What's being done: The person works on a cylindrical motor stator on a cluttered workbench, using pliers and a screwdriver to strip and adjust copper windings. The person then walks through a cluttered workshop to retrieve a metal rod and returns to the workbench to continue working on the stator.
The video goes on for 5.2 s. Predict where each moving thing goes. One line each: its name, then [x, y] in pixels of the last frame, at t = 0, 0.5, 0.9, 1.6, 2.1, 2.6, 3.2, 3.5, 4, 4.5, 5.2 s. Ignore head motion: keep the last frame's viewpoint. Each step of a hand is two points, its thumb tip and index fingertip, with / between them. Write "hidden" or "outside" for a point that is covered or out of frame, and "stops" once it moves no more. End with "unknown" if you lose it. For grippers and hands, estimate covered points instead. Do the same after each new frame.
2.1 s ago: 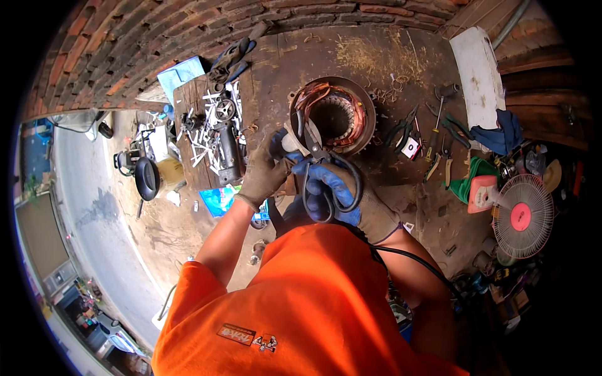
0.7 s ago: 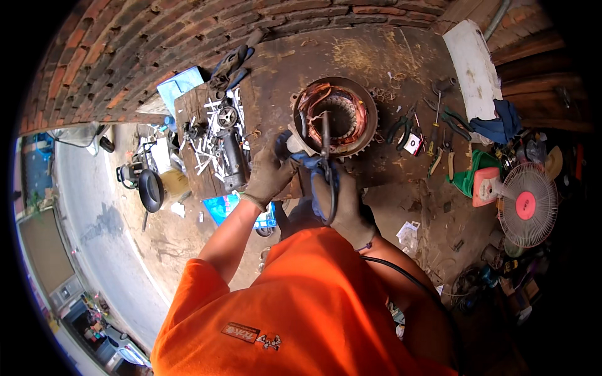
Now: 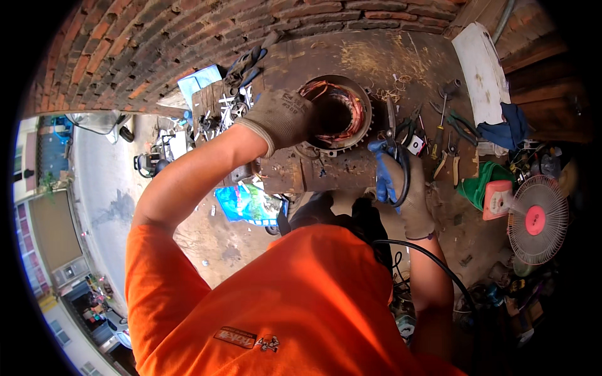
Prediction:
large black-handled shears: [395, 153] [439, 161] [424, 151] [424, 138] [423, 136] [423, 136] hidden hidden hidden hidden hidden
left hand: [310, 124]/[301, 118] [302, 127]/[303, 125] [334, 98]/[328, 88] [298, 95]/[289, 71] [305, 110]/[304, 83] [335, 94]/[331, 79] [386, 113]/[395, 84] [457, 242]/[477, 221] [481, 297]/[488, 288] [531, 300]/[535, 292] [546, 289]/[548, 284]
right hand: [383, 155]/[375, 150] [410, 160]/[403, 152] [400, 150]/[397, 151] [421, 135]/[429, 116] [432, 125]/[441, 109] [332, 160]/[339, 129] [435, 256]/[442, 248] [456, 297]/[458, 291] [455, 309]/[456, 306] [507, 322]/[505, 320] [523, 313]/[522, 312]

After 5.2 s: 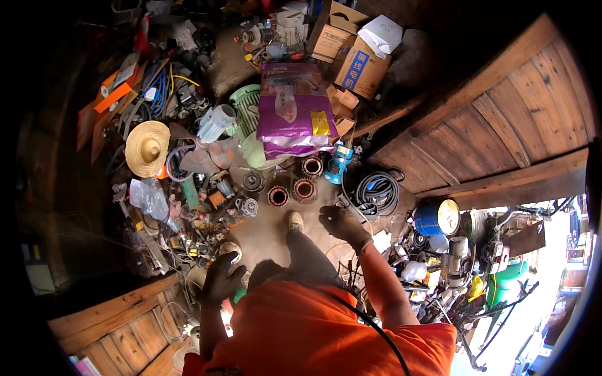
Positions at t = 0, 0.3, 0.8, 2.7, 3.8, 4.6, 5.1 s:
purple printed bag: [294, 110] [294, 110] [294, 110] [315, 74] [311, 49] [342, 69] [344, 67]
left hand: [243, 270]/[235, 257] [251, 234]/[243, 221] [260, 192]/[258, 184] [343, 63]/[340, 62] [311, 4]/outside [389, 65]/[394, 69] [273, 155]/[273, 156]
right hand: [322, 219]/[323, 212] [341, 189]/[341, 188] [365, 202]/[365, 200] [499, 52]/[503, 38] [513, 65]/[518, 61] unknown

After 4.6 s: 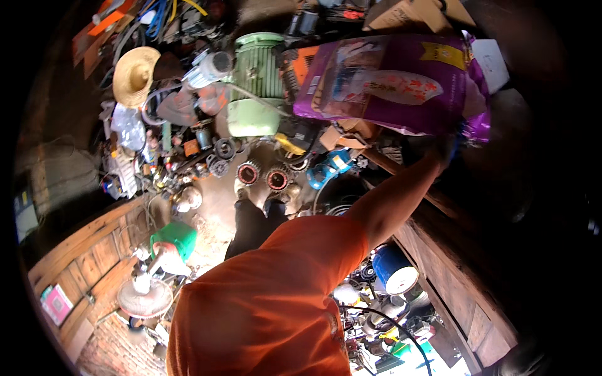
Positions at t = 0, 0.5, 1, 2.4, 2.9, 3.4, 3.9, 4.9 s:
left hand: [458, 131]/[461, 136] [238, 155]/[239, 154] [176, 203]/[175, 209] [109, 71]/[111, 75] [125, 83]/[127, 88] outside unknown

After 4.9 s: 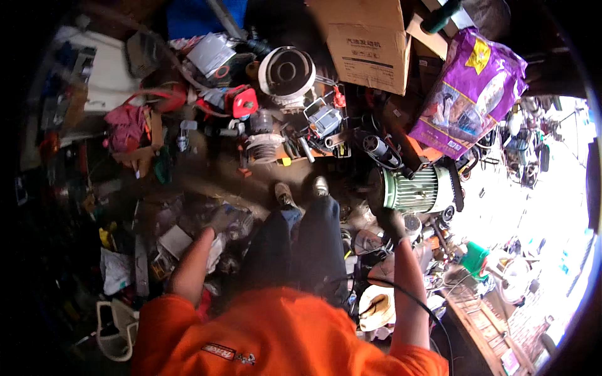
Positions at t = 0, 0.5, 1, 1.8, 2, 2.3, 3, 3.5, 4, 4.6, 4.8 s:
long metal chisel rod: hidden hidden hidden [323, 144] [325, 152] [328, 153] [331, 170] [342, 200] [351, 202] stops
left hand: [239, 213]/[236, 212] [305, 182]/[305, 181] [315, 159]/[315, 160] [323, 162]/[322, 158] [328, 163]/[330, 157] [323, 161]/[328, 154] [319, 165]/[326, 150] [348, 193]/[350, 191] [369, 186]/[369, 183] [376, 193]/[377, 187] [376, 191]/[373, 190]
right hand: [378, 213]/[380, 215] [324, 195]/[324, 197] [329, 158]/[328, 159] [323, 160]/[325, 162] [322, 164]/[325, 163] [325, 164]/[327, 163] [334, 200]/[337, 197] [330, 244]/[331, 249] [329, 236]/[330, 235] [330, 230]/[328, 225] [328, 228]/[325, 226]

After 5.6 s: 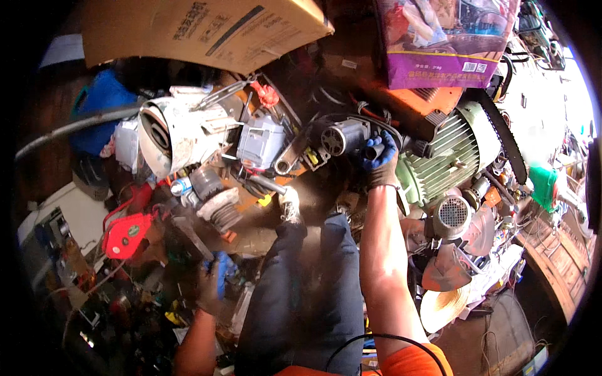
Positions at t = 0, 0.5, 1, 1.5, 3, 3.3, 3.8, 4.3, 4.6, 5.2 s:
long metal chisel rod: [200, 246] [365, 251] [416, 346] hidden [411, 308] [413, 316] [396, 322] [382, 354] [394, 353] [511, 333]
grey rotary hammer with cord: [362, 139] [402, 261] [440, 307] hidden [410, 305] [412, 312] [395, 319] [374, 351] [385, 349] [496, 336]
left hand: [219, 254]/[224, 262] [350, 280]/[345, 252] [394, 362]/[402, 340] outside/[127, 341] unknown
right hand: [385, 134]/[381, 133] [412, 272]/[401, 259] [474, 315]/[472, 310] unknown

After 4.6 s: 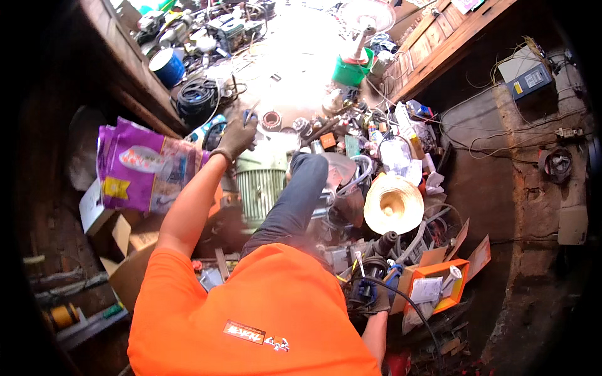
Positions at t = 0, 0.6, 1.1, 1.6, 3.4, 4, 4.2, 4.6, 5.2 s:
long metal chisel rod: [364, 276] [399, 165] hidden hidden outside outside stops
grey rotary hammer with cord: [370, 279] [405, 162] [366, 83] [320, 48] outside outside outside stops
left hand: [257, 119]/[252, 121] [220, 113]/[212, 116] [214, 79]/[213, 87] [214, 19]/[219, 21] outside outside outside outside outside
right hand: [366, 279]/[362, 283] [404, 164]/[402, 169] [364, 80]/[361, 83] [316, 48]/[315, 52] outside outside outside stops

